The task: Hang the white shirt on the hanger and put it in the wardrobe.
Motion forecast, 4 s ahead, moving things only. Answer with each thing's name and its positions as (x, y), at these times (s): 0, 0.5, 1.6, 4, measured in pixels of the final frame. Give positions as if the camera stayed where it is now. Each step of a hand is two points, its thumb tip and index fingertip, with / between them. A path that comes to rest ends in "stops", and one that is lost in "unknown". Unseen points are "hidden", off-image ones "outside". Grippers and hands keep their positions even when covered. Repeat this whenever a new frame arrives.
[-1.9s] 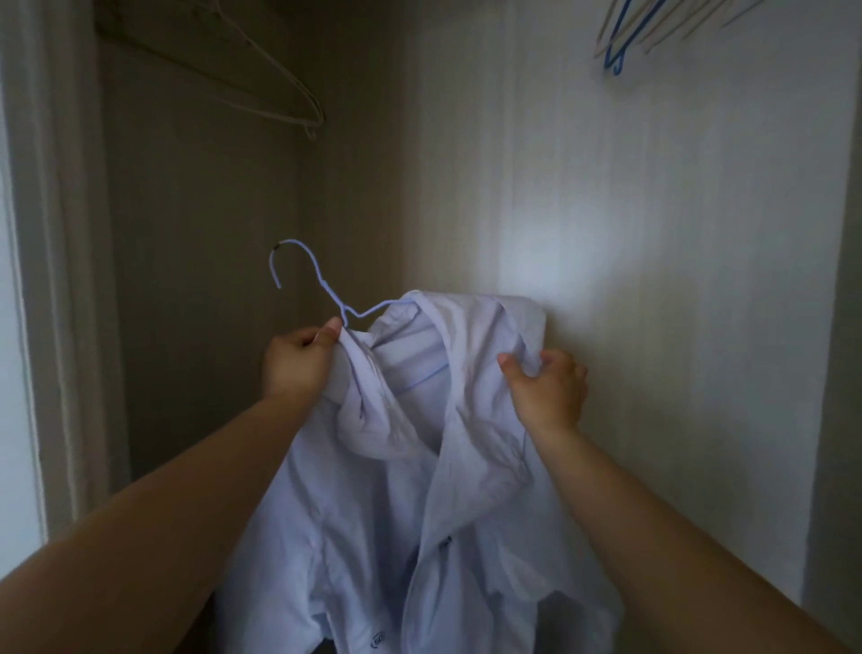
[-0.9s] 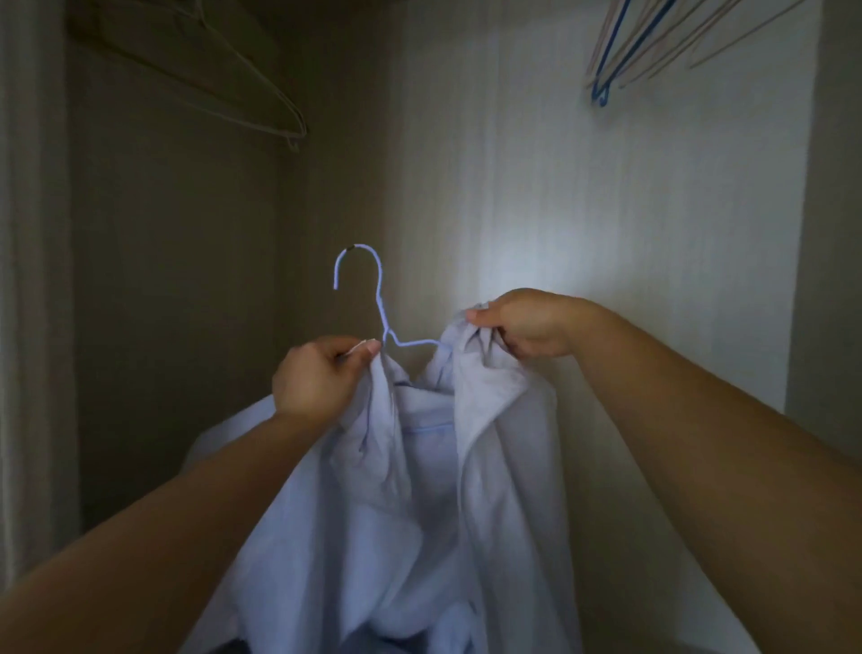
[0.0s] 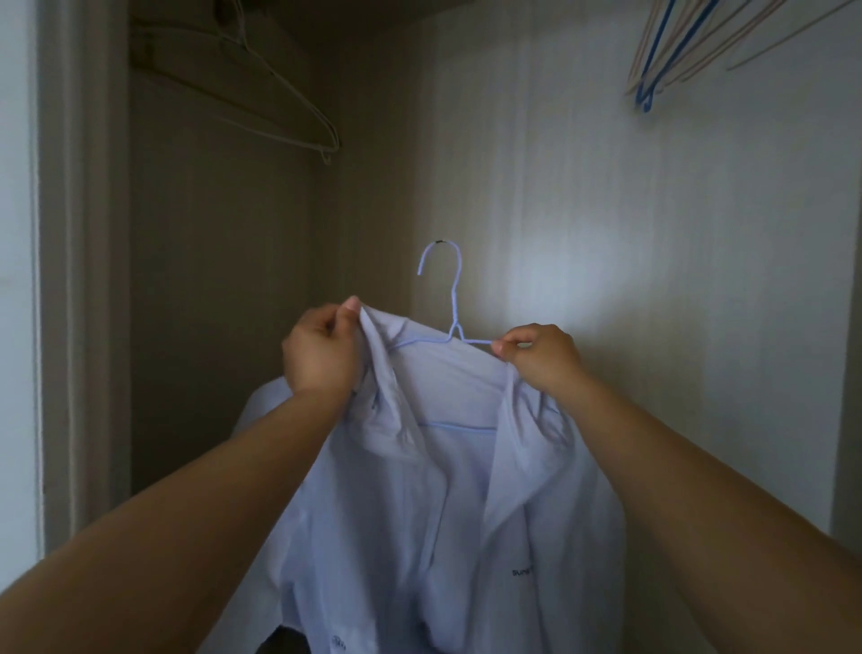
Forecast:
white hooded shirt: (444, 492) (442, 488) (452, 493) (466, 385)
pale blue wire hanger: (455, 328) (491, 296) (451, 321) (468, 117)
left hand: (346, 296)/(355, 315) (435, 326)/(421, 356) (409, 339)/(368, 364) (492, 273)/(452, 241)
right hand: (493, 343)/(493, 350) (532, 317)/(525, 318) (554, 305)/(550, 312) (480, 175)/(482, 185)

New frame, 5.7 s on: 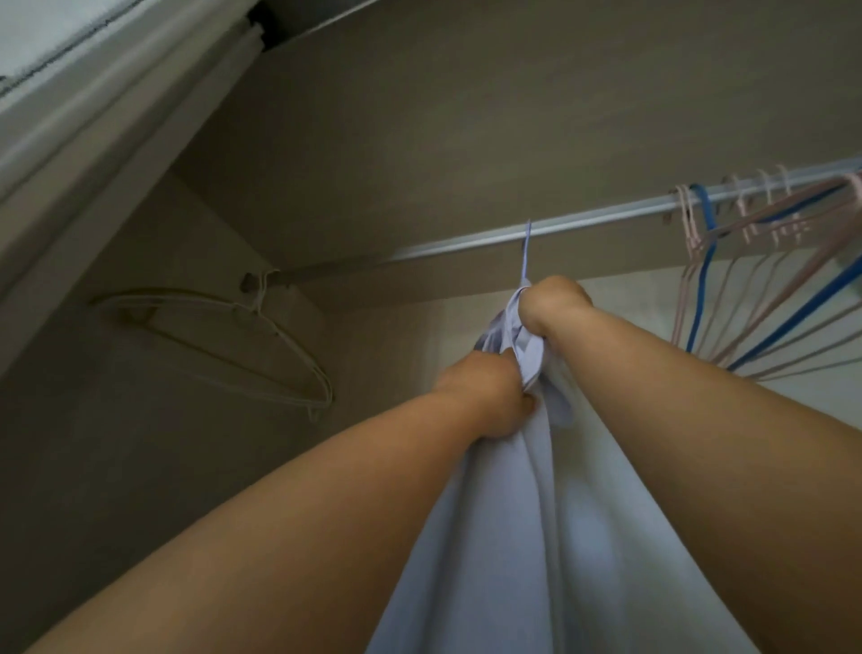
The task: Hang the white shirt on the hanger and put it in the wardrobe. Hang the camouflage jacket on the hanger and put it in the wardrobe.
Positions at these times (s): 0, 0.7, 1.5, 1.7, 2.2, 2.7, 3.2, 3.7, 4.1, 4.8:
white hooded shirt: (496, 506) (471, 574) (344, 609) (296, 608) (130, 553) (153, 526) (190, 587) outside outside hidden
pale blue wire hanger: (524, 276) (504, 279) (393, 293) (360, 297) (328, 298) (305, 296) (305, 296) (305, 296) hidden hidden
left hand: (531, 392)/(511, 363) (450, 452)/(428, 351) (253, 524)/(234, 473) (291, 524)/(249, 452) (273, 526)/(278, 455) (206, 564)/(199, 494) (214, 607)/(232, 518) outside unknown
right hand: (536, 296)/(534, 297) (477, 341)/(484, 345) (308, 328)/(342, 316) (289, 333)/(299, 334) (235, 328)/(262, 320) (226, 371)/(246, 338) (288, 525)/(300, 451) outside unknown

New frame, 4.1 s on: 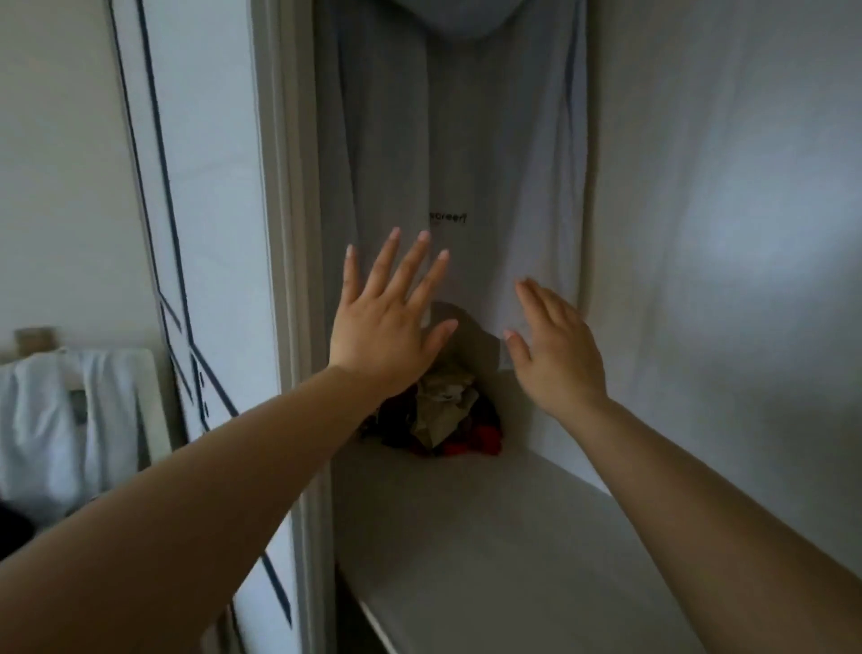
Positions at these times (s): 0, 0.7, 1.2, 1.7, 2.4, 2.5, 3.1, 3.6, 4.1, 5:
left hand: (459, 313)/(444, 241) outside unknown
right hand: (503, 323)/(518, 270) outside outside unknown

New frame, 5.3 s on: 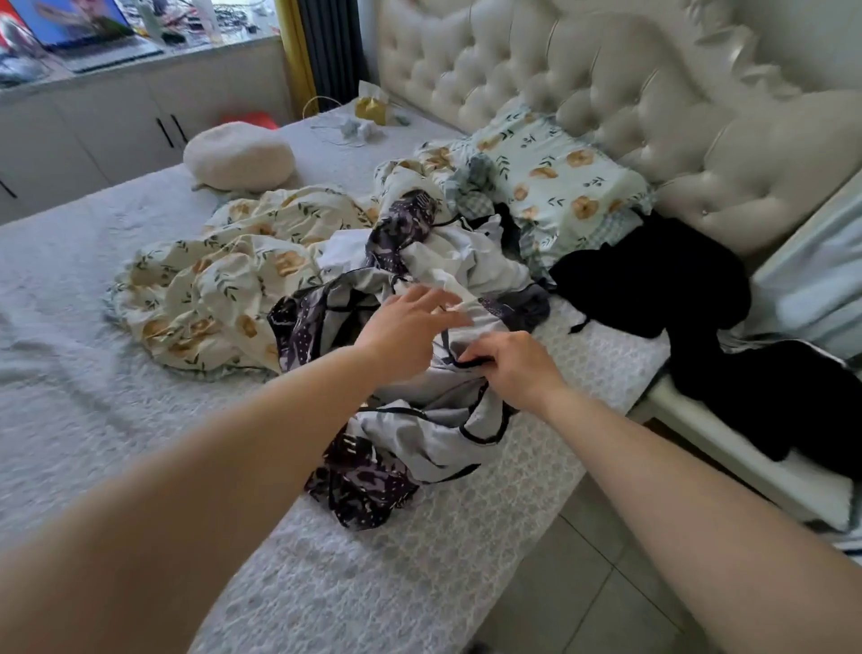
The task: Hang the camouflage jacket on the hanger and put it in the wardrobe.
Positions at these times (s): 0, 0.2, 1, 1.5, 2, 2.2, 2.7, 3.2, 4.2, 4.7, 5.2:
camouflage jacket with grey lining: (404, 398) (440, 404) (451, 414) (448, 421) (450, 427) (450, 430) (441, 430) (416, 411) (452, 334) (451, 394) (445, 415)
left hand: (428, 334)/(473, 316) (482, 366)/(495, 350) (479, 300)/(472, 294) (431, 329)/(429, 330) (436, 305)/(431, 303) (447, 306)/(437, 287) (481, 323)/(466, 285) (433, 257)/(434, 261) (345, 159)/(350, 181) (450, 236)/(446, 242) (483, 263)/(480, 262)
right hand: (481, 362)/(455, 356) (548, 361)/(509, 358) (486, 306)/(482, 312) (522, 307)/(515, 309) (513, 323)/(512, 316) (507, 313)/(510, 317) (464, 296)/(480, 293) (500, 371)/(513, 359) (604, 180)/(594, 185) (477, 259)/(476, 266) (486, 254)/(493, 255)

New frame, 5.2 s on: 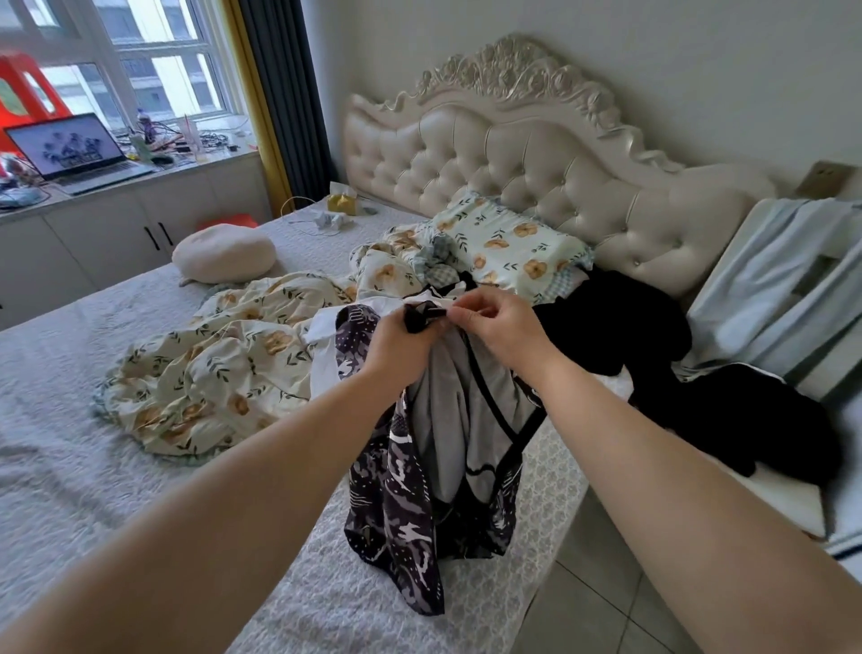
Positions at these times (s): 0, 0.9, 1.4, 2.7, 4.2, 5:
camouflage jacket with grey lining: (431, 452) (404, 454) (510, 434) hidden hidden hidden
left hand: (445, 318)/(442, 317) (360, 291)/(354, 301) (545, 162)/(519, 181) unknown
right hand: (445, 310)/(450, 310) (474, 348)/(472, 357) (661, 125)/(666, 123) unknown

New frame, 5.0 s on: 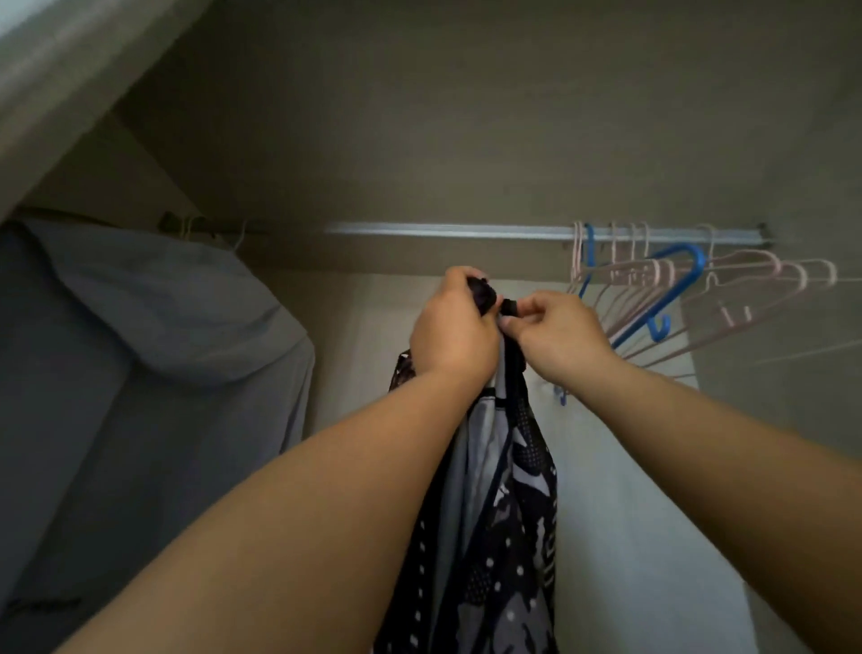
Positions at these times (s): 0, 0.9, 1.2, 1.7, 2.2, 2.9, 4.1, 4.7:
camouflage jacket with grey lining: (485, 499) (512, 466) (521, 465) (527, 468) (525, 477) (430, 526) outside outside
pink wire hanger: (574, 286) (577, 287) (582, 285) (585, 291) (583, 291) (530, 297) (417, 601) (454, 652)
left hand: (493, 292)/(479, 278) (508, 295)/(505, 271) (522, 290)/(518, 265) (522, 302)/(514, 281) (525, 315)/(523, 293) (438, 367)/(431, 351) (356, 649)/(315, 553) outside
right hand: (497, 315)/(500, 322) (638, 257)/(634, 263) (665, 261)/(658, 267) (672, 280)/(663, 276) (672, 280)/(668, 278) (590, 331)/(595, 320) outside outside

